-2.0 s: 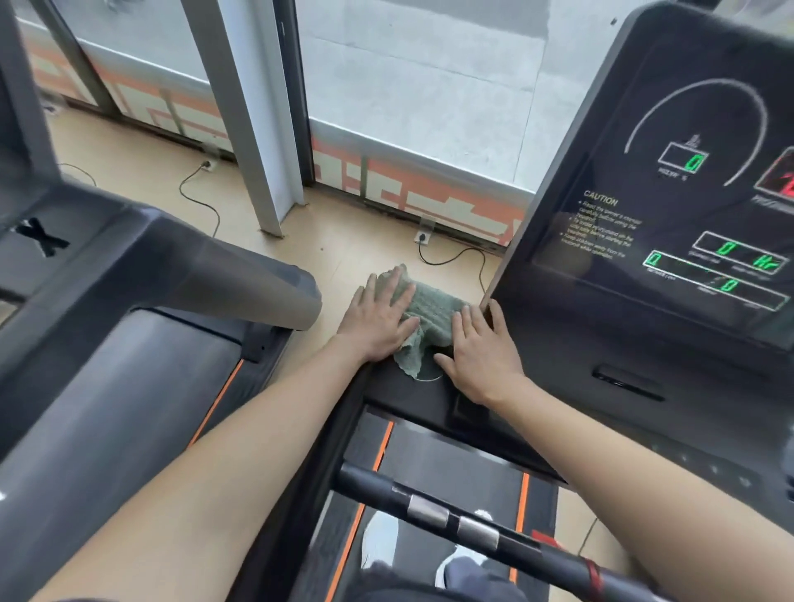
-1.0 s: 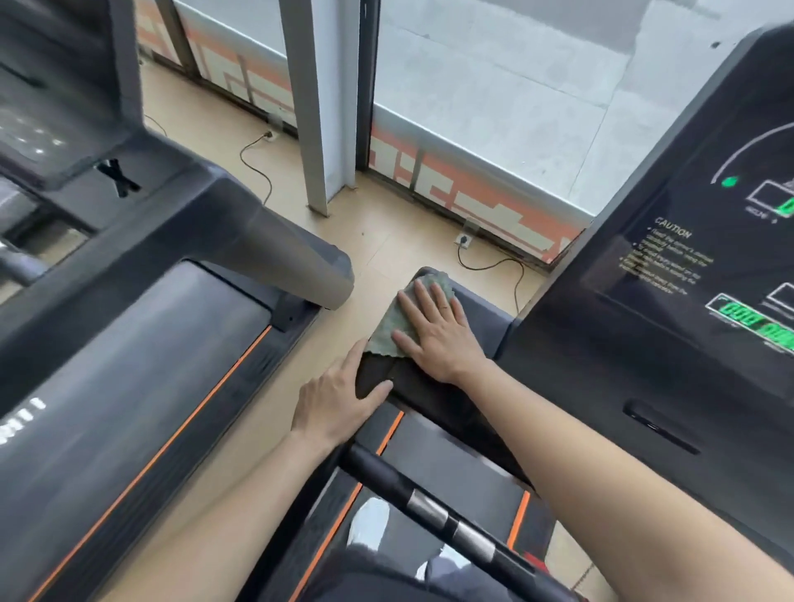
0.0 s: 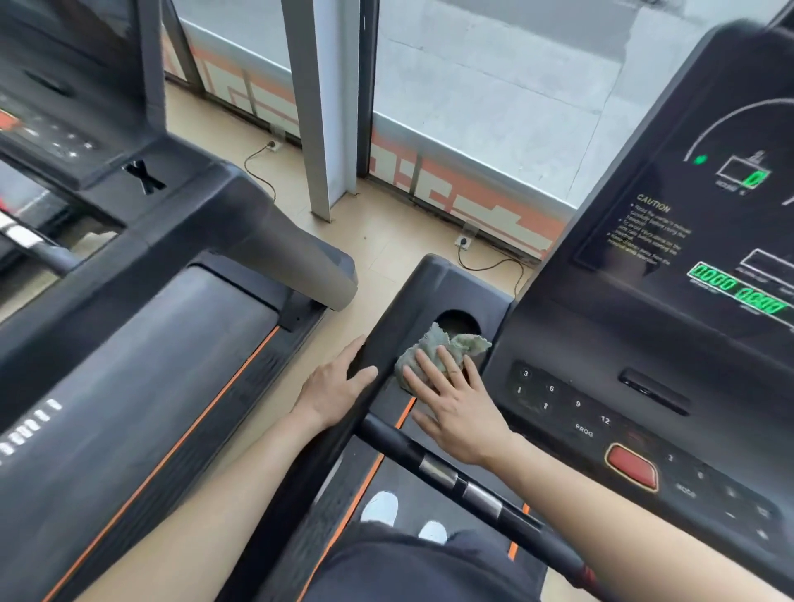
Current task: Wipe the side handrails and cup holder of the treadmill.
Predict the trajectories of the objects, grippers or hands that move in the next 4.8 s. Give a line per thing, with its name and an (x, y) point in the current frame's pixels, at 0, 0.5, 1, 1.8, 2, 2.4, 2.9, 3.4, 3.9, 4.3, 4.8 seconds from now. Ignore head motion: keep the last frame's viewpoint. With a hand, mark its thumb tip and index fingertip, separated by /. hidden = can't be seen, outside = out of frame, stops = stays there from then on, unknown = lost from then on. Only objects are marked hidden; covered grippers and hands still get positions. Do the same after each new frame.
green cleaning cloth: (437, 355) (410, 330) (351, 405) (452, 317) (448, 360) (438, 343) (446, 310) (436, 314) (474, 306) (456, 357) (433, 316)
left hand: (373, 367)/(364, 337) (309, 466)/(291, 439) (313, 468)/(292, 441) (312, 467)/(290, 442) (311, 463)/(289, 441) (310, 459)/(288, 440) (309, 460)/(288, 430) (339, 425)/(312, 409) stops
right hand: (413, 412)/(408, 366) (397, 343)/(393, 308) (342, 459)/(308, 424) (429, 337)/(438, 294) (431, 384)/(427, 335) (423, 377)/(414, 336) (425, 320)/(435, 285) (416, 345)/(412, 306) (460, 331)/(469, 293) (430, 418)/(442, 364) (409, 348)/(415, 309)

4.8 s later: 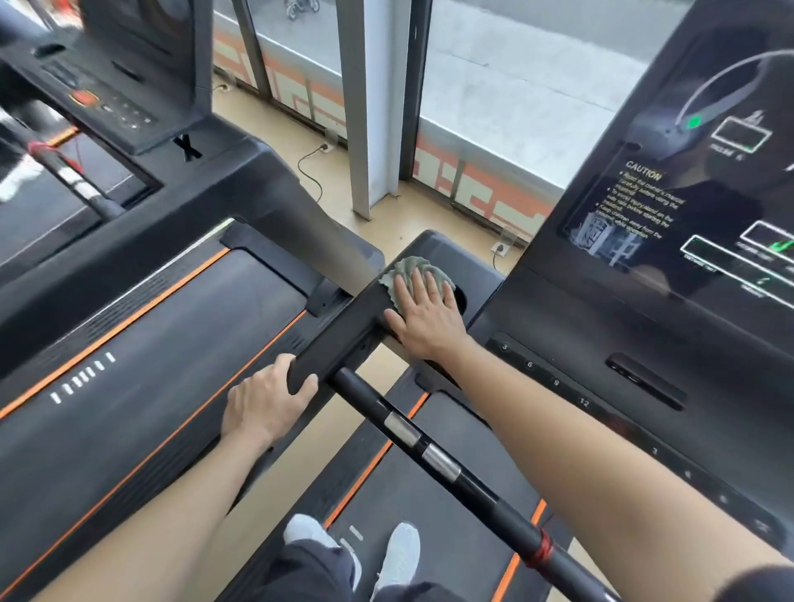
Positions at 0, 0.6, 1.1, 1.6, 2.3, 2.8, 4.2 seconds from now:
green cleaning cloth: (416, 282) (422, 299) (453, 312) (401, 298) (350, 330) (366, 318) (299, 407)
left hand: (310, 372)/(289, 359) (310, 371)/(288, 356) (310, 372)/(288, 358) (309, 372)/(288, 357) (303, 369)/(292, 353) (355, 340)/(350, 299) (288, 416)/(300, 373)
right hand: (388, 308)/(401, 274) (379, 332)/(409, 291) (420, 332)/(439, 331) (379, 329)/(381, 288) (366, 333)/(338, 305) (377, 341)/(370, 310) (292, 419)/(318, 396)

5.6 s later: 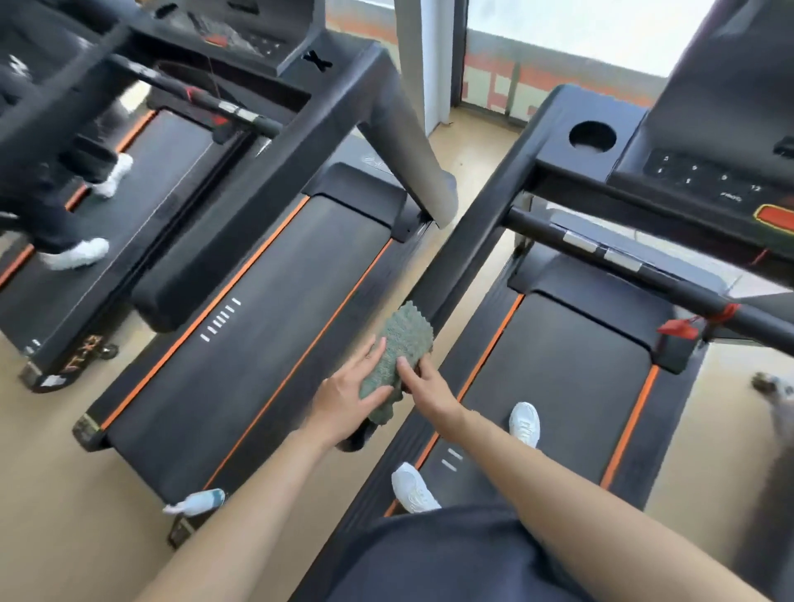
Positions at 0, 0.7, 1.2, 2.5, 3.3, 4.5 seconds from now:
green cleaning cloth: (399, 351) (355, 424) (352, 412) (350, 407) (397, 332) (471, 223)
left hand: (391, 389)/(387, 336) (352, 455)/(328, 420) (338, 421)/(345, 418) (351, 400)/(342, 392) (393, 317)/(380, 333) (474, 218)/(457, 228)
right hand: (393, 356)/(403, 350) (364, 419)/(363, 439) (367, 447)/(360, 388) (353, 393)/(344, 389) (395, 310)/(407, 310) (471, 203)/(470, 214)

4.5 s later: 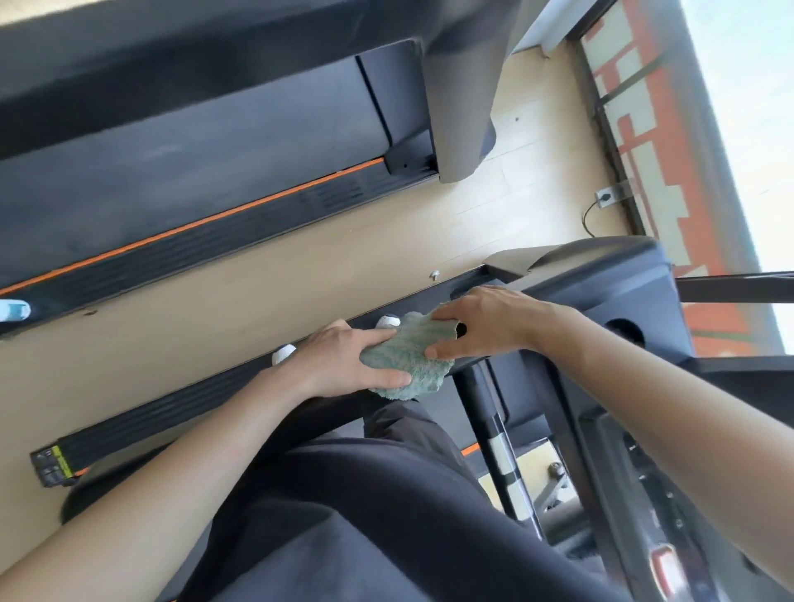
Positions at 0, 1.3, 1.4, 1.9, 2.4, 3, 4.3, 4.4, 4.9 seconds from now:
green cleaning cloth: (412, 354) (440, 342) (416, 349) (255, 424) (120, 490) (67, 524) (407, 380) (433, 368) (539, 329)
left hand: (410, 377)/(399, 327) (429, 362)/(428, 322) (404, 380)/(401, 327) (244, 464)/(243, 388) (93, 541)/(107, 451) (89, 555)/(69, 506) (357, 415)/(354, 376) (386, 401)/(389, 360) (497, 355)/(514, 308)
right hand: (423, 351)/(428, 317) (434, 331)/(432, 317) (414, 350)/(409, 325) (252, 441)/(253, 388) (114, 514)/(128, 442) (82, 554)/(42, 503) (415, 399)/(432, 365) (439, 385)/(462, 354) (551, 349)/(580, 309)

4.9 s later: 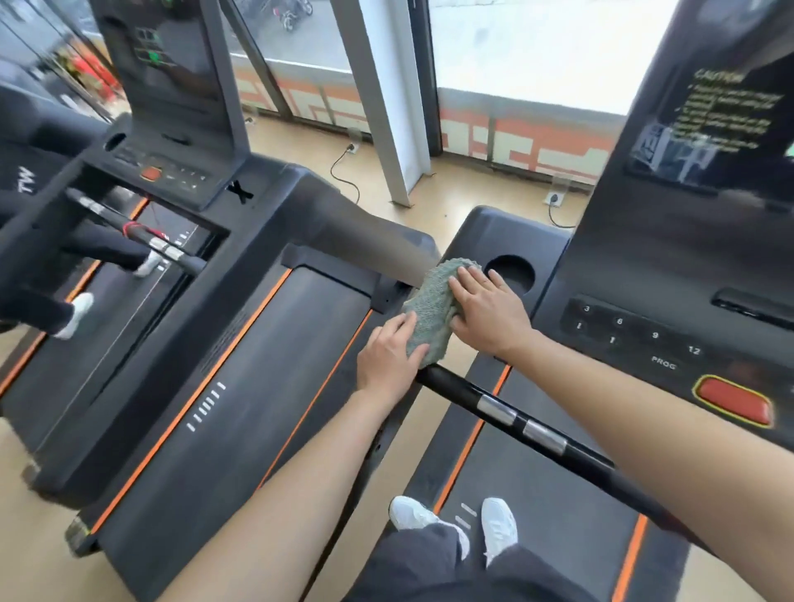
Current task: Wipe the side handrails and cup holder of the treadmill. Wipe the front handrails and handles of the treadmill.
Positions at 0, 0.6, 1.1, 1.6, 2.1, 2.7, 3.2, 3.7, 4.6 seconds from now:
green cleaning cloth: (437, 308) (476, 265) (422, 335) (383, 409) (389, 410) (316, 518) outside outside (345, 547)
left hand: (425, 344)/(411, 310) (453, 293)/(447, 262) (397, 384)/(388, 349) (365, 454)/(353, 410) (379, 437)/(384, 392) (301, 564)/(304, 518) outside outside (280, 551)/(279, 521)
right hand: (453, 312)/(454, 276) (474, 261)/(494, 228) (417, 359)/(430, 311) (385, 453)/(400, 405) (394, 411)/(399, 391) (313, 522)/(334, 495) outside outside (357, 509)/(329, 526)

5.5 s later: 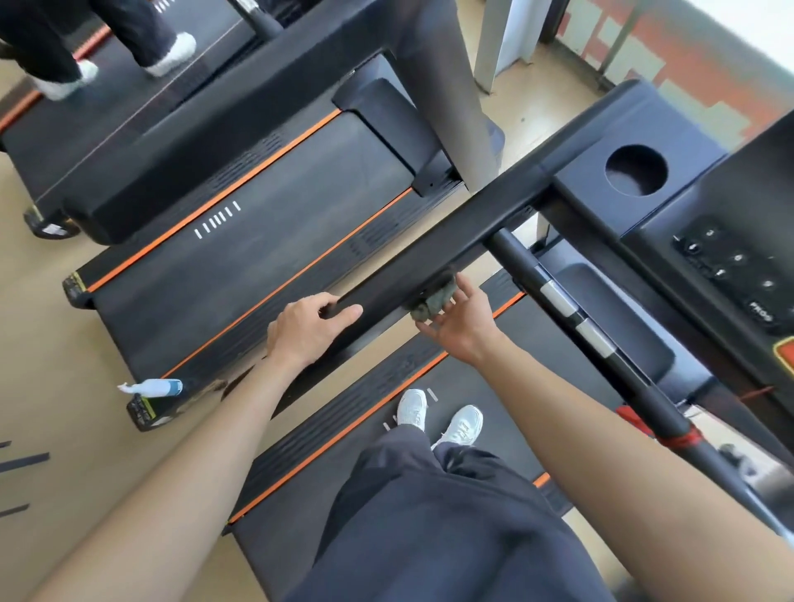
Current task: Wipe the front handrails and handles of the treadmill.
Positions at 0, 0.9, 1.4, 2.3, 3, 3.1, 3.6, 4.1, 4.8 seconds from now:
green cleaning cloth: (434, 300) (411, 319) (419, 312) (497, 247) (506, 261) (513, 266) (543, 274) (545, 266) (518, 266)
left hand: (358, 302)/(338, 313) (410, 269)/(394, 252) (411, 270)/(393, 252) (409, 267)/(391, 251) (408, 276)/(398, 254) (417, 277)/(418, 255) (543, 274)/(541, 262) (527, 234)/(523, 232) (497, 264)/(513, 249)
right hand: (445, 276)/(429, 281) (429, 286)/(404, 298) (440, 294)/(425, 299) (508, 235)/(517, 224) (517, 277)/(533, 268) (526, 284)/(542, 273) (560, 286)/(558, 282) (570, 306)/(577, 310) (520, 264)/(529, 270)

